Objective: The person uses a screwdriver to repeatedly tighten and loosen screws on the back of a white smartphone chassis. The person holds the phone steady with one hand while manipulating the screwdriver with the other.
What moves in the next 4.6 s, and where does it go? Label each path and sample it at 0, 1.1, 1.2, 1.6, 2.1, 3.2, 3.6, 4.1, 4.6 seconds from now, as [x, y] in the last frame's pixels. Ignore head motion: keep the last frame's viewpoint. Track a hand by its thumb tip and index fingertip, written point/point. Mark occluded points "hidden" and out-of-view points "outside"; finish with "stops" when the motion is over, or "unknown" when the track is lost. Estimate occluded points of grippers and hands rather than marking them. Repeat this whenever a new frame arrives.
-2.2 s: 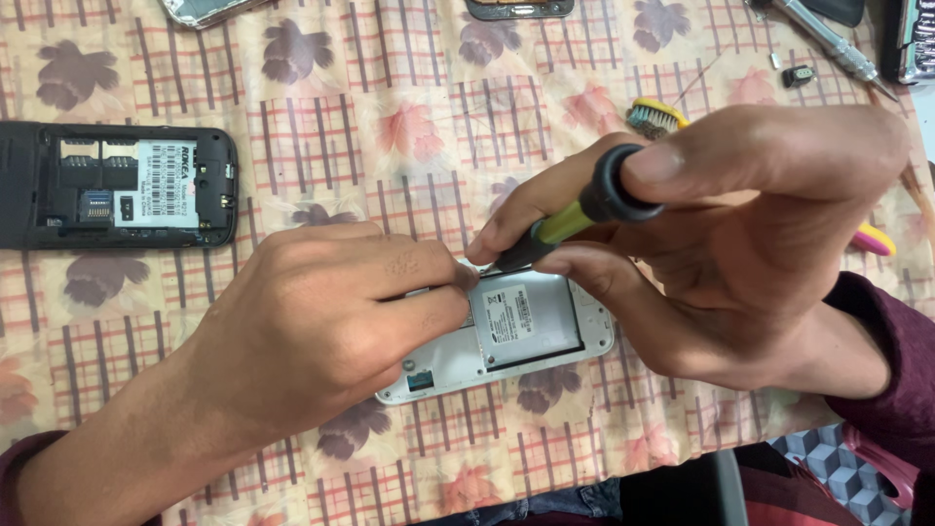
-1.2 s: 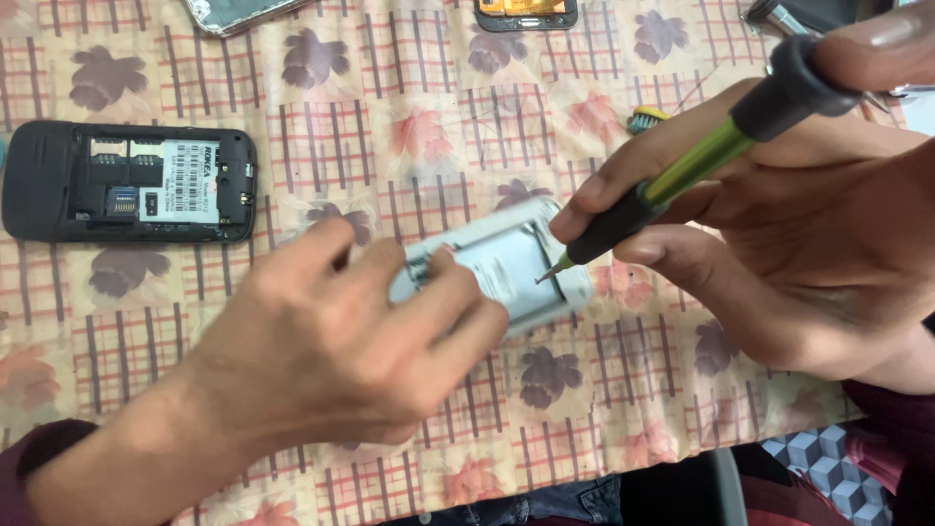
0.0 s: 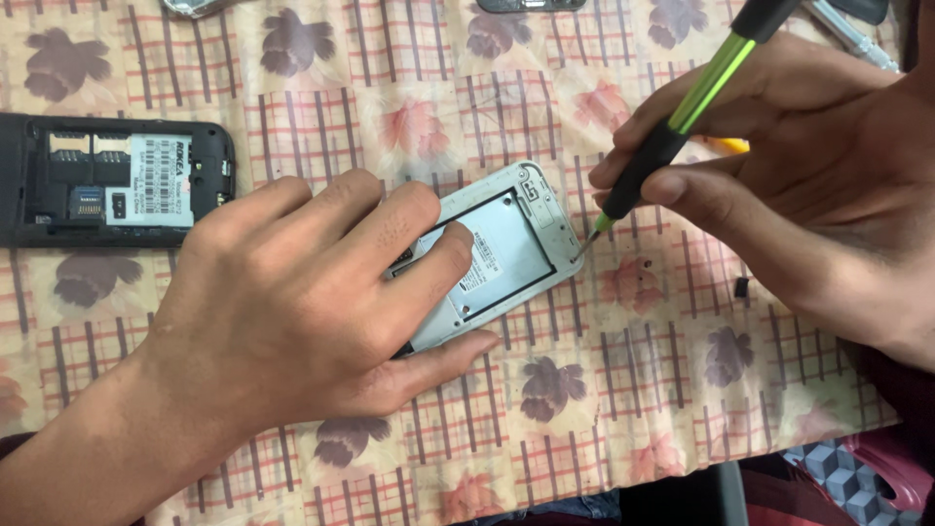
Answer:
green and black screwdriver: [687, 114] [676, 150] [683, 161] [669, 245] [702, 241] [703, 236] [681, 231] [711, 262] [694, 229]
right hand: [674, 168]/[641, 119] [653, 201]/[631, 131] [657, 228]/[639, 161] [714, 287]/[656, 202] [631, 289]/[660, 217] [649, 296]/[667, 205] [669, 299]/[651, 223] [653, 287]/[654, 221] [667, 299]/[668, 234]

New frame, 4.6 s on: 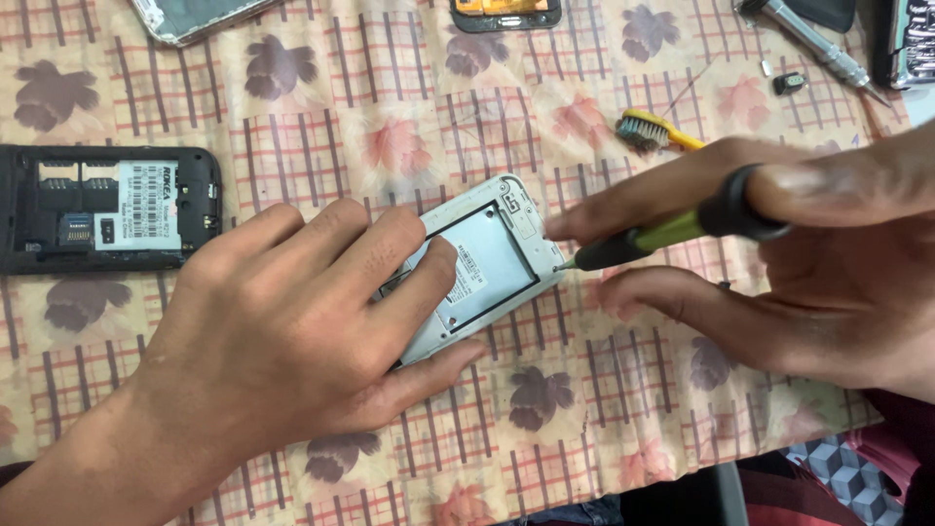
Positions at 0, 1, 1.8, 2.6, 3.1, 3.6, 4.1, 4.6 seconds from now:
white smartphone chassis: [454, 278] [480, 318] [481, 321] [485, 322] [485, 321] [480, 327] stops
green and black screwdriver: [665, 234] [711, 153] [685, 163] [674, 190] [661, 178] [683, 177] [667, 180] [680, 187]
left hand: [470, 354]/[414, 269] [494, 413]/[466, 320] [492, 448]/[454, 295] [493, 438]/[455, 300] [489, 430]/[453, 299] [405, 233]/[436, 218] [333, 228]/[349, 259] [349, 232]/[371, 257]
right hand: [643, 302]/[639, 239] [647, 202]/[806, 38] [628, 212]/[760, 58] [633, 245]/[707, 100] [663, 226]/[709, 112] [647, 232]/[676, 128] [630, 256]/[678, 98] [637, 248]/[676, 113]

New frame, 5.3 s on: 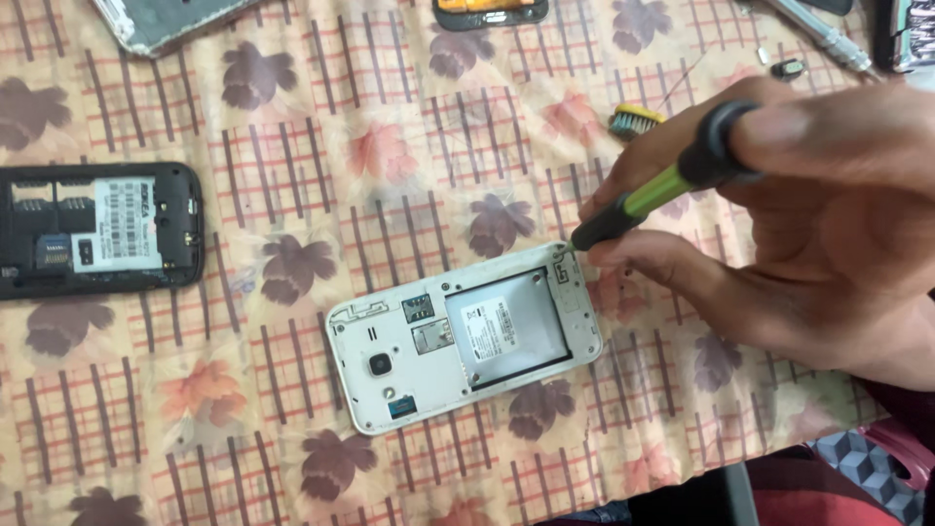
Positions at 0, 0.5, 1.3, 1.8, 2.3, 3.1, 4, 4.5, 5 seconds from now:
white smartphone chassis: [463, 338] [463, 338] [463, 338] [458, 327] [460, 335] [462, 330] [466, 328] [468, 335] [440, 263]
green and black screwdriver: [653, 193] [629, 220] [646, 200] [625, 196] [658, 186] [670, 177] [673, 184] [685, 184] [863, 92]
left hand: [424, 327]/[443, 325] [421, 323]/[448, 293] [519, 472]/[577, 405] outside/[654, 473] [589, 521]/[630, 449] [566, 506]/[609, 446] [552, 468]/[528, 341] [460, 429]/[416, 274] [454, 337]/[444, 321]
right hand: [626, 258]/[679, 130] [619, 273]/[655, 163] [635, 248]/[700, 121] [602, 252]/[679, 117] [638, 226]/[737, 78] [623, 244]/[678, 131] [637, 261]/[714, 100] [636, 251]/[716, 110] [751, 146]/[765, 81]

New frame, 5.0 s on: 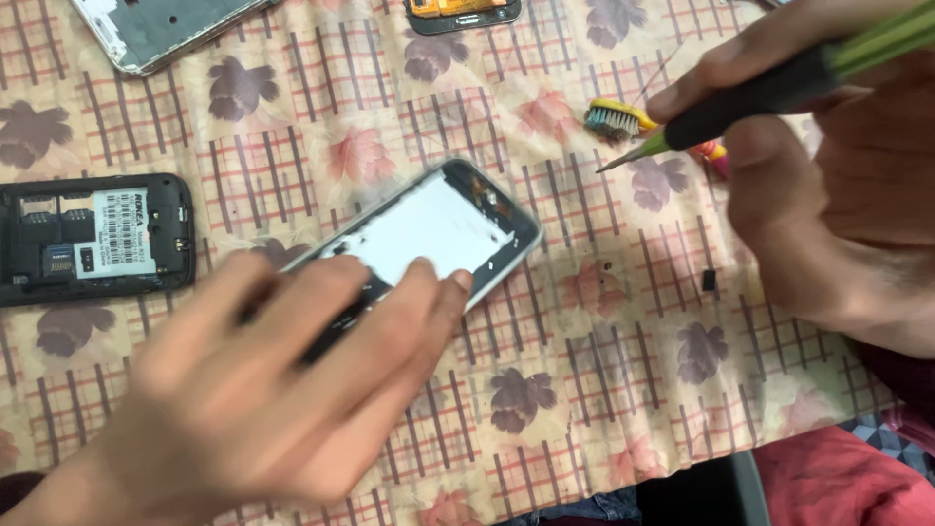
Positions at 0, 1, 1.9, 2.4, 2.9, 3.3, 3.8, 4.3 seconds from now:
white smartphone chassis: [412, 260] [415, 255] [426, 303] [431, 306] [444, 311] [457, 311] stops
green and black screwdriver: [825, 70] [776, 118] [720, 140] [719, 135] [697, 146] [695, 139] [675, 135] [675, 135]
left hand: [428, 333]/[418, 318] [427, 300]/[448, 288] [429, 313]/[441, 231] [434, 317]/[448, 236] [476, 359]/[455, 255] [480, 416]/[452, 252] [480, 405]/[453, 256] [483, 406]/[457, 258]
right hand: [720, 131]/[724, 65] [683, 158]/[713, 100] [634, 173]/[651, 122] [642, 166]/[639, 124] [624, 176]/[633, 133] [626, 174]/[639, 120] [621, 176]/[634, 118] [619, 172]/[625, 117]

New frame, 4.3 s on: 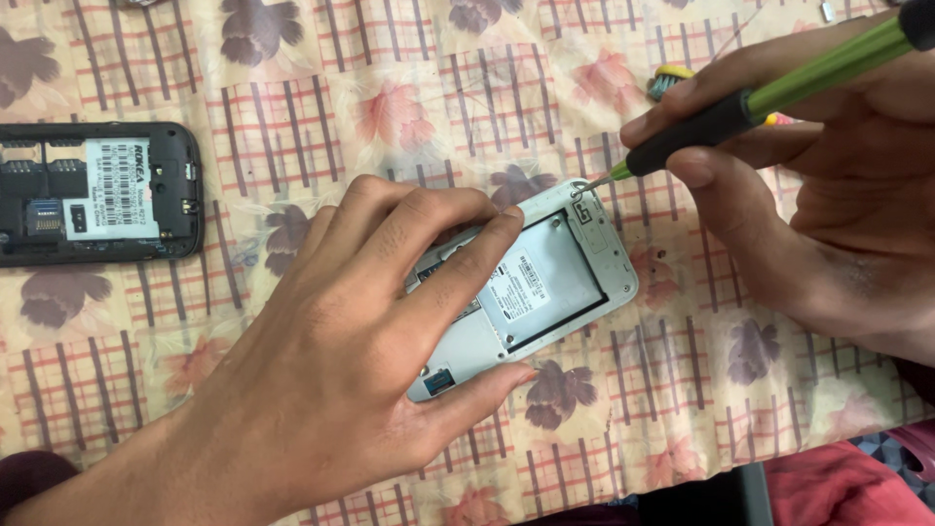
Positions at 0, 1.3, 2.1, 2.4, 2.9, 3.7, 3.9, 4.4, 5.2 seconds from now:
white smartphone chassis: [501, 291] [498, 297] [496, 297] [483, 297] [457, 255] [432, 183] [447, 204] [517, 280] [543, 316]
green and black screwdriver: [763, 102] [729, 51] [727, 51] [766, 23] outside [705, 163] [706, 169] [800, 95] [631, 92]
left hand: [517, 392]/[499, 231] [518, 402]/[505, 227] [517, 396]/[499, 203] [511, 387]/[492, 215] [487, 319]/[519, 303] [429, 204]/[429, 77] [449, 218]/[463, 140] [509, 369]/[517, 195] [535, 382]/[529, 161]
right hand: [685, 144]/[710, 78] [702, 90]/[674, 66] [690, 84]/[659, 75] [737, 76]/[724, 36] [802, 34]/outside [666, 240]/[740, 39] [677, 245]/[729, 70] [712, 169]/[701, 107] [633, 150]/outside

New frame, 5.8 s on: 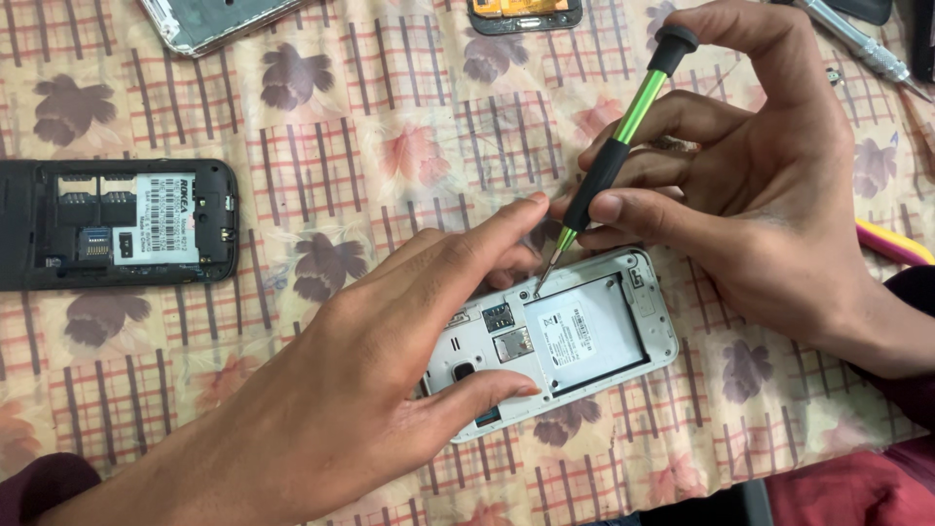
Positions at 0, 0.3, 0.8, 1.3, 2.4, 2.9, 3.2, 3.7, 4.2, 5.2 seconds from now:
green and black screwdriver: [621, 140] [632, 145] [644, 154] [587, 259] [627, 277] [623, 290] [636, 307] [619, 259] [650, 279] [658, 230]
left hand: [534, 405]/[536, 210] [534, 405]/[539, 226] [532, 403]/[519, 191] [529, 384]/[493, 154] [535, 378]/[498, 153] [460, 255]/[449, 116] [492, 283]/[445, 108] [497, 316]/[437, 112] [500, 317]/[452, 119] [489, 326]/[529, 244]
right hand: [624, 189]/[675, 30] [625, 195]/[712, 25] [635, 209]/[750, 36] [612, 312]/[604, 182] [604, 339]/[606, 266] [609, 344]/[619, 253] [654, 335]/[591, 293] [627, 338]/[603, 284] [649, 320]/[611, 289] [686, 232]/[591, 255]

